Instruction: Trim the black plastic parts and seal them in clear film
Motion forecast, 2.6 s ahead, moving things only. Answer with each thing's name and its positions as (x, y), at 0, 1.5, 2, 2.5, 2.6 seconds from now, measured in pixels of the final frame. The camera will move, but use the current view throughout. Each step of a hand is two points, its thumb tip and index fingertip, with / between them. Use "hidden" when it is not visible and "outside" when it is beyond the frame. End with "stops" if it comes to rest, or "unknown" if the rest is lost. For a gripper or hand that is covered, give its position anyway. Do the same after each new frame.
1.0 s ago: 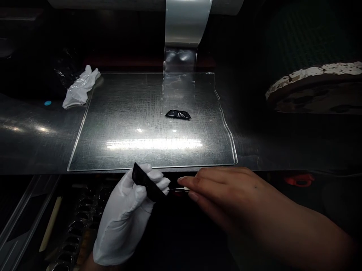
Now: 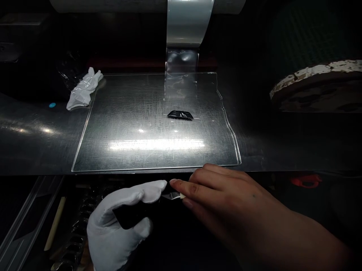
black trapezoid plastic part: (136, 214) (147, 183) (141, 188) (170, 203) (171, 203)
cream-handled trimming knife: (182, 196) (181, 195) (181, 193) (202, 176) (204, 186)
left hand: (153, 212)/(139, 196) (149, 178)/(148, 164) (147, 189)/(139, 172) (170, 205)/(180, 171) (171, 203)/(181, 170)
right hand: (188, 202)/(169, 186) (188, 201)/(183, 202) (189, 200)/(178, 199) (190, 189)/(180, 181) (190, 191)/(181, 187)

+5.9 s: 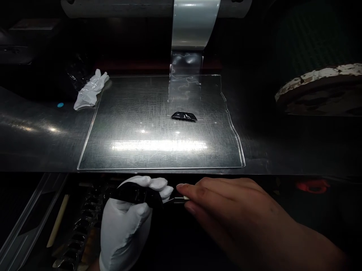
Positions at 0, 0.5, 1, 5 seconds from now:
left hand: (146, 195)/(143, 179) (153, 196)/(148, 182) (148, 198)/(147, 181) unknown
right hand: (194, 206)/(178, 197) (184, 206)/(180, 204) (191, 212)/(180, 204) unknown

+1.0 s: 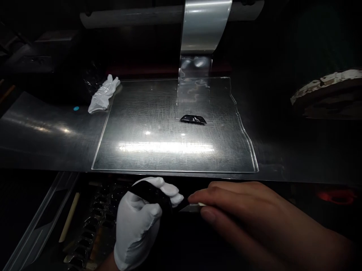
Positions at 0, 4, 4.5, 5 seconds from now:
cream-handled trimming knife: (201, 205) hidden (297, 136) (297, 136)
red-handled cutters: (336, 196) hidden (309, 241) (357, 198)

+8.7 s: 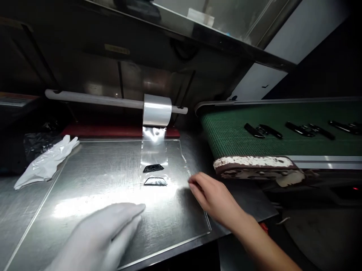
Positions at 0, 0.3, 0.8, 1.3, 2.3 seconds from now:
black trapezoid plastic part: (155, 181) (155, 181) (155, 181) (155, 181) (141, 214)
cream-handled trimming knife: hidden (206, 188) (160, 170) (188, 176) (239, 196)
left hand: (137, 213)/(143, 202) (144, 175)/(143, 166) (145, 177)/(146, 165) (143, 178)/(146, 166) (137, 223)/(146, 219)
right hand: (191, 182)/(188, 180) (218, 197)/(214, 193) (166, 170)/(161, 168) (196, 177)/(189, 175) (170, 179)/(169, 173)

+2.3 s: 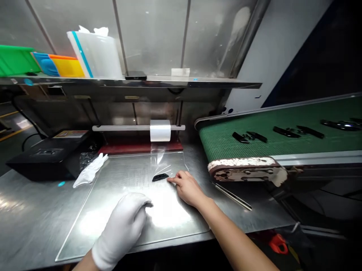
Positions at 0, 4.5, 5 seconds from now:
black trapezoid plastic part: (161, 177) (161, 213) hidden
left hand: (144, 206)/(150, 206) (157, 214)/(163, 211) unknown

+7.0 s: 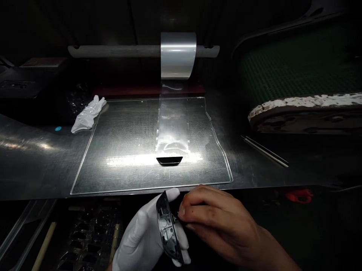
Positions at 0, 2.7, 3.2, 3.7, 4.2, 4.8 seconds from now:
black trapezoid plastic part: (168, 227) (156, 220) (154, 230) (160, 231) (161, 231) (159, 233)
cream-handled trimming knife: (266, 151) (240, 161) (170, 215) (176, 225) (177, 232) (175, 223)
left hand: (144, 205)/(174, 191) (148, 216)/(162, 197) (143, 223)/(164, 199) (154, 228)/(177, 213) (152, 220)/(174, 210) (151, 226)/(173, 203)
right hand: (191, 225)/(179, 219) (241, 163)/(233, 153) (176, 220)/(157, 212) (184, 230)/(171, 230) (188, 234)/(169, 235) (183, 228)/(166, 223)

